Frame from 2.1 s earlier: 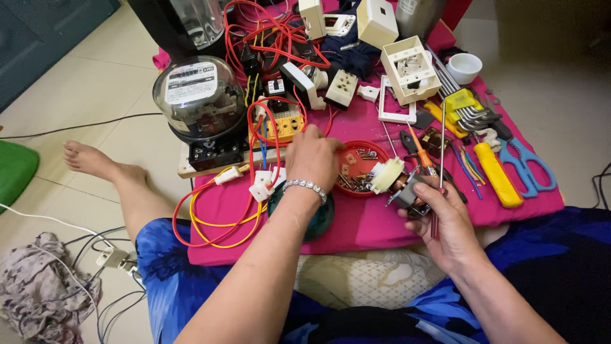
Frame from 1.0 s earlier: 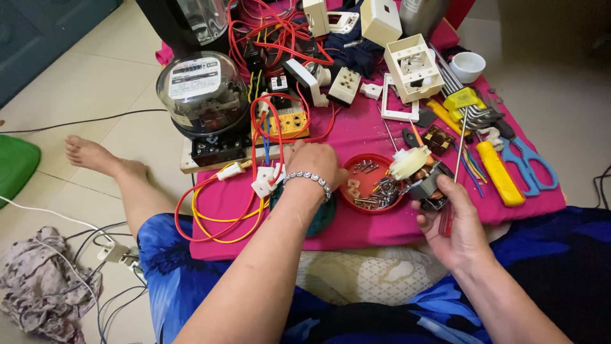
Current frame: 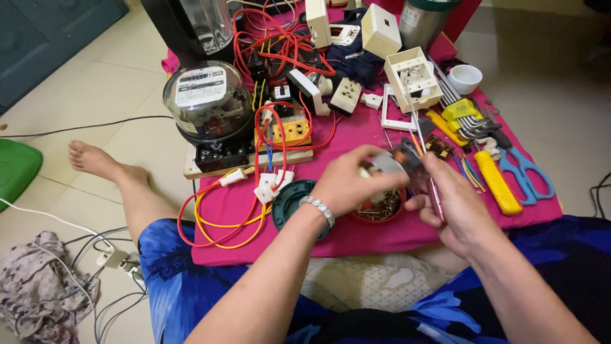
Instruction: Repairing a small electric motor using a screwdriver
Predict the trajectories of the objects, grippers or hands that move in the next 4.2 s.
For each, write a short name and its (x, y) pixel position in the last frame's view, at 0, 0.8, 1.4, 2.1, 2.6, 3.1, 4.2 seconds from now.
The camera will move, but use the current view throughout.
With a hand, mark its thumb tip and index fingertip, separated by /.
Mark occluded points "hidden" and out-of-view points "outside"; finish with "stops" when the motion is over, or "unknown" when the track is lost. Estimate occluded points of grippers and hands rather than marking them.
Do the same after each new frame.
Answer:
small electric motor with cream plastic end: (396, 165) (337, 138) (337, 138) (337, 137) (341, 134) (338, 136) (333, 135)
long screwdriver with red handle: (426, 162) (405, 217) (402, 217) (397, 220) (399, 223) (397, 222) (411, 213)
left hand: (407, 182)/(387, 157) (334, 120)/(340, 129) (338, 125)/(341, 133) (339, 127)/(347, 131) (342, 128)/(349, 130) (341, 128)/(344, 130) (343, 130)/(334, 131)
right hand: (429, 151)/(416, 164) (416, 241)/(406, 215) (415, 235)/(402, 216) (418, 232)/(389, 219) (426, 231)/(392, 224) (409, 235)/(391, 218) (420, 241)/(412, 213)

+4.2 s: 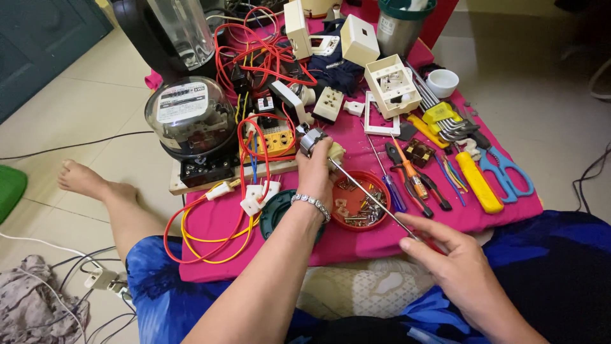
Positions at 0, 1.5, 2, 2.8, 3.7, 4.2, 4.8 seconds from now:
long screwdriver with red handle: (396, 220) (403, 219) (409, 216) (407, 219) (391, 229) (388, 227) (388, 233)
left hand: (327, 141)/(318, 141) (329, 147)/(309, 140) (332, 149)/(310, 141) (331, 156)/(311, 145) (325, 152)/(309, 146) stops
right hand: (406, 247)/(398, 219) (419, 244)/(409, 226) (423, 244)/(416, 220) (423, 246)/(415, 224) (398, 259)/(395, 234) (408, 246)/(392, 245) (398, 240)/(382, 248)

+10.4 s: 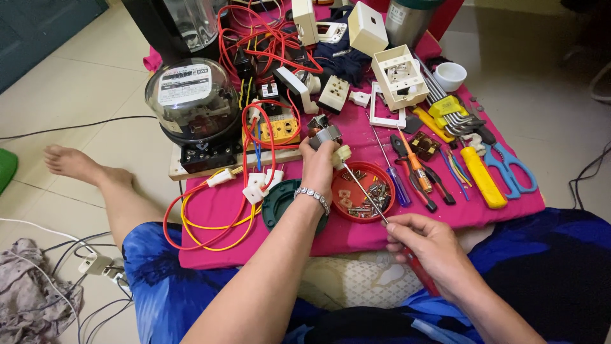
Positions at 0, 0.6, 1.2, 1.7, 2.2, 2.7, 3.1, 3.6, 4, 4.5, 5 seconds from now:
long screwdriver with red handle: (390, 227) (391, 229) (390, 229) (403, 216) (395, 179) (396, 173) stops
right hand: (393, 228)/(384, 226) (386, 233)/(377, 224) (390, 234)/(382, 222) (406, 227)/(401, 212) (405, 193)/(399, 184) (363, 181)/(357, 175) (353, 209)/(352, 208) (355, 212)/(355, 208) stops

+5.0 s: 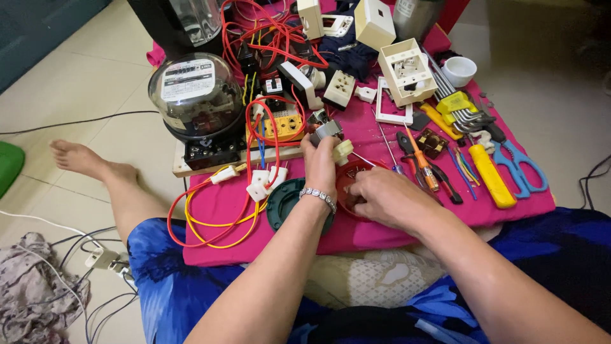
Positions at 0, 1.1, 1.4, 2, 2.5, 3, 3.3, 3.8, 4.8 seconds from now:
long screwdriver with red handle: (372, 164) (372, 164) (372, 164) (372, 164) (372, 164) (372, 164) (372, 164) (372, 164) (397, 171)
right hand: (359, 211)/(360, 205) (363, 199)/(359, 197) (359, 213)/(359, 211) (356, 214)/(362, 205) (358, 210)/(361, 203) (356, 211)/(360, 202) (358, 188)/(364, 183) (365, 186)/(363, 182) (402, 180)/(403, 168)

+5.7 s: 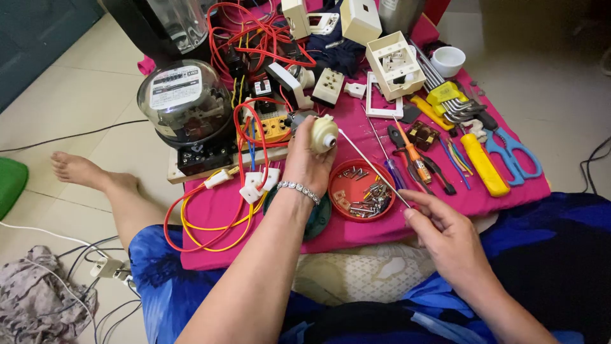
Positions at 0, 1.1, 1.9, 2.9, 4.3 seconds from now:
long screwdriver with red handle: (396, 193) (384, 201) (381, 203) (378, 204) (376, 208)
left hand: (309, 119)/(313, 122) (313, 122)/(306, 129) (312, 122)/(306, 126) (316, 124)/(302, 126) (319, 127)/(296, 125)
right hand: (409, 217)/(400, 195) (399, 224)/(388, 203) (398, 223)/(385, 204) (401, 223)/(382, 207) (399, 231)/(383, 218)

